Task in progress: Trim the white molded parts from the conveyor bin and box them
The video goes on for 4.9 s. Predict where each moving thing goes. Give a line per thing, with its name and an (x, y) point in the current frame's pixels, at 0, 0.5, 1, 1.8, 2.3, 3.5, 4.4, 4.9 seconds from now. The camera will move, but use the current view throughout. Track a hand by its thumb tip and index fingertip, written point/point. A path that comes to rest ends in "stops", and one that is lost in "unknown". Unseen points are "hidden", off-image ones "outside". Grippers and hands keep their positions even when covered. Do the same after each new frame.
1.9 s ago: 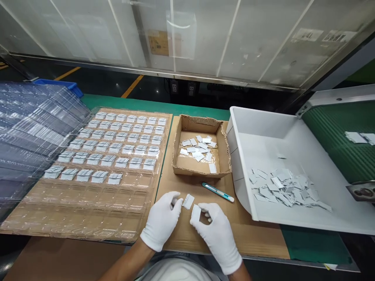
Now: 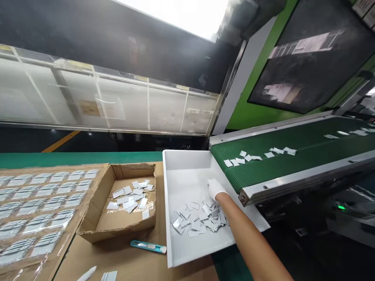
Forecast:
small white molded part: hidden (188, 199) outside outside outside hidden hidden hidden

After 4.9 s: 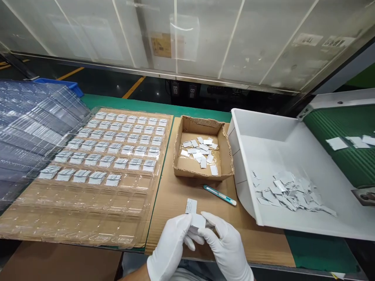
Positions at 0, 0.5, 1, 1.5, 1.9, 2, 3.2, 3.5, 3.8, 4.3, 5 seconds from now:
small white molded part: (198, 222) (198, 221) (201, 219) (206, 156) hidden hidden hidden hidden hidden hidden hidden
small white molded part: hidden hidden hidden hidden hidden (274, 176) (199, 230) stops
left hand: (194, 214)/(204, 228) (194, 213)/(205, 229) (198, 213)/(203, 239) (210, 156)/(208, 154) (207, 204)/(213, 200) (207, 214)/(207, 217) (194, 220)/(193, 242) (195, 220)/(194, 245) (193, 223)/(194, 245) (194, 222)/(192, 248) (193, 223)/(194, 245)
right hand: (201, 228)/(200, 215) (201, 227)/(200, 214) (202, 227)/(200, 213) (263, 172)/(264, 174) (253, 163)/(258, 169) (266, 170)/(264, 178) (200, 236)/(202, 225) stops

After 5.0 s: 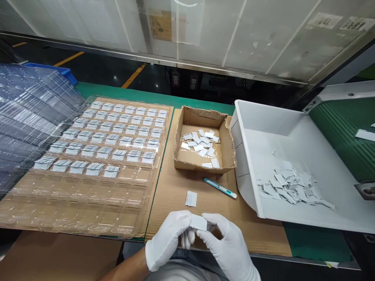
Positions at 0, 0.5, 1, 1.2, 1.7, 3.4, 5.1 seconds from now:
left hand: (194, 215)/(194, 236) (203, 228)/(193, 229) (204, 221)/(200, 244) (199, 222)/(200, 244) (197, 224)/(200, 239) (218, 198)/(213, 192) (211, 199)/(212, 195)
right hand: (200, 229)/(202, 218) (198, 229)/(196, 222) (200, 237)/(200, 223) (202, 237)/(202, 223) (199, 236)/(200, 222) (265, 154)/(260, 162) unknown

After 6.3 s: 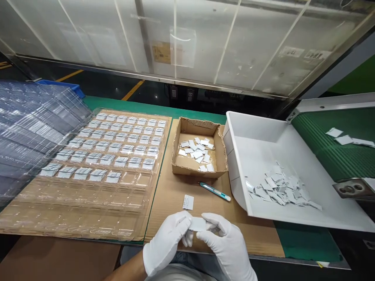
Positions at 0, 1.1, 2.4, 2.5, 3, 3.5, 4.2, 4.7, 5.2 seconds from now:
small white molded part: (197, 224) (201, 167) hidden hidden hidden hidden hidden hidden hidden
small white molded part: hidden hidden (238, 193) (214, 207) (198, 220) (199, 224) (195, 221) stops
left hand: (193, 218)/(189, 239) (198, 171)/(196, 174) (200, 222)/(202, 214) (202, 219)/(204, 216) (197, 215)/(193, 224) (195, 216)/(197, 226) (192, 213)/(190, 228) stops
right hand: (199, 233)/(200, 217) (248, 206)/(240, 196) (237, 187)/(232, 195) (215, 205)/(213, 198) (198, 227)/(198, 208) (193, 230)/(201, 223) (188, 228)/(198, 220) stops

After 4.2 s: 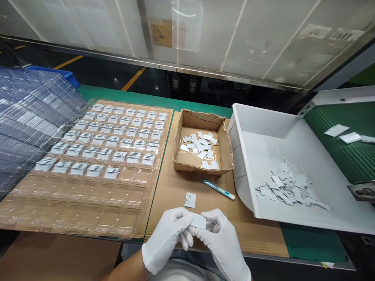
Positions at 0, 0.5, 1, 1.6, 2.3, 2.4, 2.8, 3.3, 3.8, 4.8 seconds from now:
small white molded part: (198, 222) (197, 223) (198, 222) (199, 222) (199, 231) stops
left hand: (195, 214)/(192, 228) (195, 214)/(191, 230) (196, 216)/(192, 230) (189, 211)/(168, 224) (202, 232)/(194, 245) (202, 236)/(192, 248) (204, 235)/(204, 244) (197, 225)/(204, 237) (199, 224)/(203, 239) (199, 224)/(205, 241)
right hand: (190, 229)/(201, 220) (190, 231)/(200, 220) (190, 231)/(201, 221) (199, 232)/(202, 221) (193, 243)/(197, 229) (193, 245)/(194, 231) (199, 245)/(201, 233) (196, 243)/(201, 230) (197, 242)/(203, 229) (199, 244)/(205, 233)

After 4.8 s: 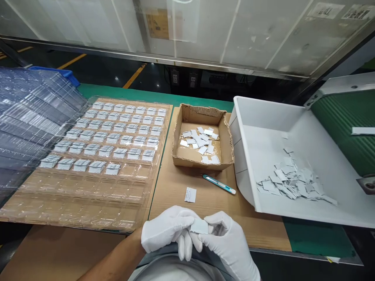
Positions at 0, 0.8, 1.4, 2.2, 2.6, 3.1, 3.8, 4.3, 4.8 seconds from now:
small white molded part: (200, 226) (200, 226) (204, 223) (203, 224) (203, 223) (203, 223) (200, 214) (198, 210) (197, 212)
left hand: (198, 218)/(204, 234) (199, 216)/(204, 234) (202, 207)/(199, 228) (202, 207)/(197, 227) (201, 205)/(197, 225) (201, 205)/(197, 225) (201, 206)/(196, 219) (194, 204)/(195, 217) (192, 208)/(194, 225)
right hand: (199, 237)/(206, 227) (198, 234)/(207, 225) (195, 228)/(210, 237) (193, 230)/(211, 241) (194, 230)/(211, 240) (193, 230)/(210, 238) (195, 214)/(192, 213) (195, 218)/(199, 205) (196, 220)/(197, 206)

